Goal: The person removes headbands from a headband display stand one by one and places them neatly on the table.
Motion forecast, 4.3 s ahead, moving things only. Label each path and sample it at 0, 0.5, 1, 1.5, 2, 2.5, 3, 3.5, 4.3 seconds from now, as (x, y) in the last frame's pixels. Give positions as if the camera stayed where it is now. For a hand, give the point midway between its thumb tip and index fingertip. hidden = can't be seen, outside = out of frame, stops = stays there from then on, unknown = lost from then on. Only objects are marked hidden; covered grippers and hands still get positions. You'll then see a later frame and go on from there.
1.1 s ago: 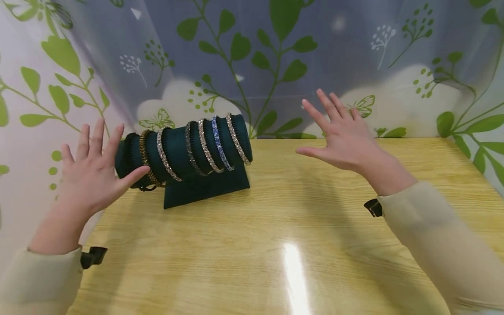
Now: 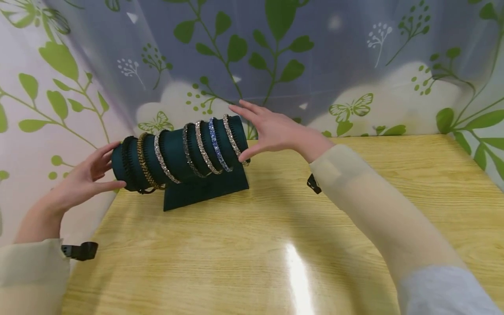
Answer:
silver rhinestone headband: (232, 140) (232, 140) (232, 141) (238, 140) (246, 137) (261, 139) (281, 149) (293, 152) (276, 169)
right hand: (236, 133) (223, 135) (227, 139) (230, 137) (236, 134) (250, 137) (271, 148) (285, 145) (275, 166)

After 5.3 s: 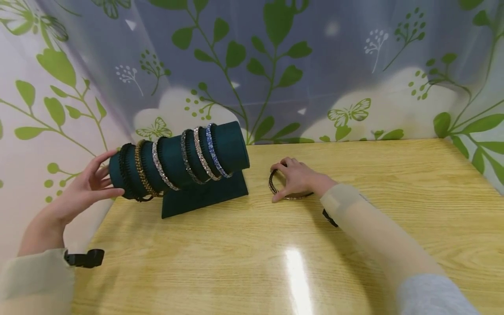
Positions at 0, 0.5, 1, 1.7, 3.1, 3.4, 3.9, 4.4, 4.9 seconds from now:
silver rhinestone headband: (272, 184) (275, 187) (275, 186) (269, 168) (265, 166) stops
right hand: (271, 182) (293, 166) (310, 170) (306, 177) (281, 157) (254, 132) (214, 136) (209, 142) (210, 145)

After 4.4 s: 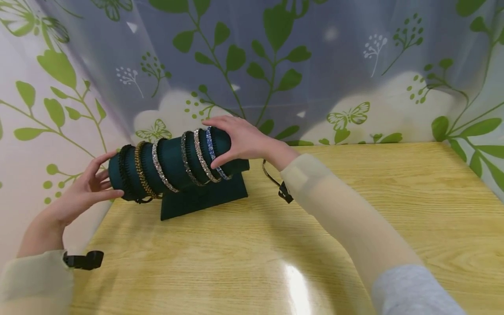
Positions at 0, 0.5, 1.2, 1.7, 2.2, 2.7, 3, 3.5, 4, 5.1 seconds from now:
blue rhinestone headband: (213, 154) (213, 154) (220, 151) (234, 148) (252, 145) (278, 153) (303, 152) (346, 146) (351, 155) (316, 175)
right hand: (209, 144) (210, 147) (216, 145) (228, 141) (244, 143) (270, 151) (292, 150) (334, 142) (342, 149) (314, 171)

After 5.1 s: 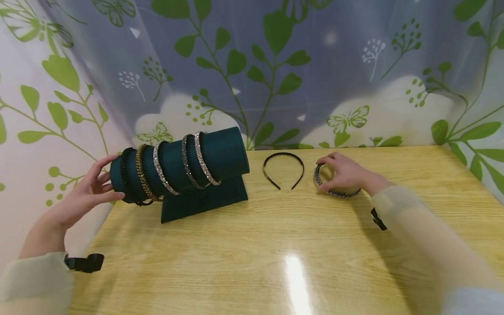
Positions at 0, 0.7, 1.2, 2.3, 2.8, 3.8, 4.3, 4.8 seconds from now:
blue rhinestone headband: (317, 178) (318, 183) (319, 184) (313, 176) (319, 162) (324, 153) stops
right hand: (314, 174) (323, 167) (342, 168) (349, 185) (348, 185) (334, 169) (278, 142) (214, 140)

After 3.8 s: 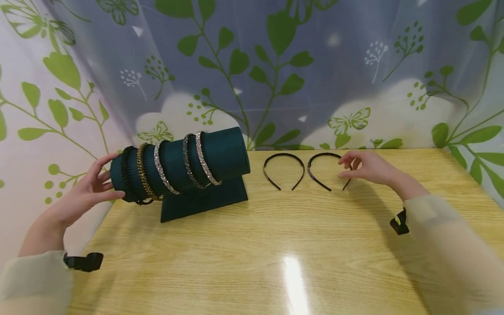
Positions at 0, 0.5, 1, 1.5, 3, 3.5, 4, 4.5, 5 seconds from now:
rose-gold rhinestone headband: (202, 160) (202, 160) (202, 160) (203, 160) (221, 155) (225, 155) (220, 157) (235, 152) (245, 149)
right hand: (334, 170) (280, 142) (215, 140) (206, 149) (215, 150) (217, 150) (215, 155) (225, 149) (234, 145)

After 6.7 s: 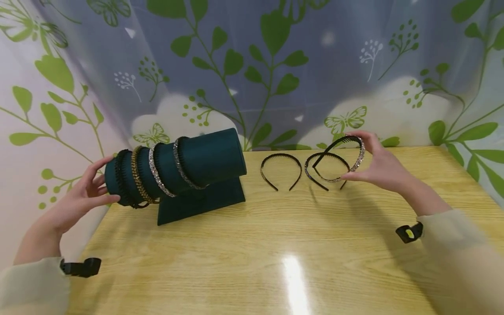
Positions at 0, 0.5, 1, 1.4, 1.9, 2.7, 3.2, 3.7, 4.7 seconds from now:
rose-gold rhinestone headband: (361, 154) (401, 153) (395, 166) (374, 173) (364, 176) (364, 182) (365, 184) (360, 180) (366, 155)
right hand: (341, 155) (380, 153) (382, 157) (367, 164) (360, 170) (360, 172) (396, 175) (397, 187) (385, 185)

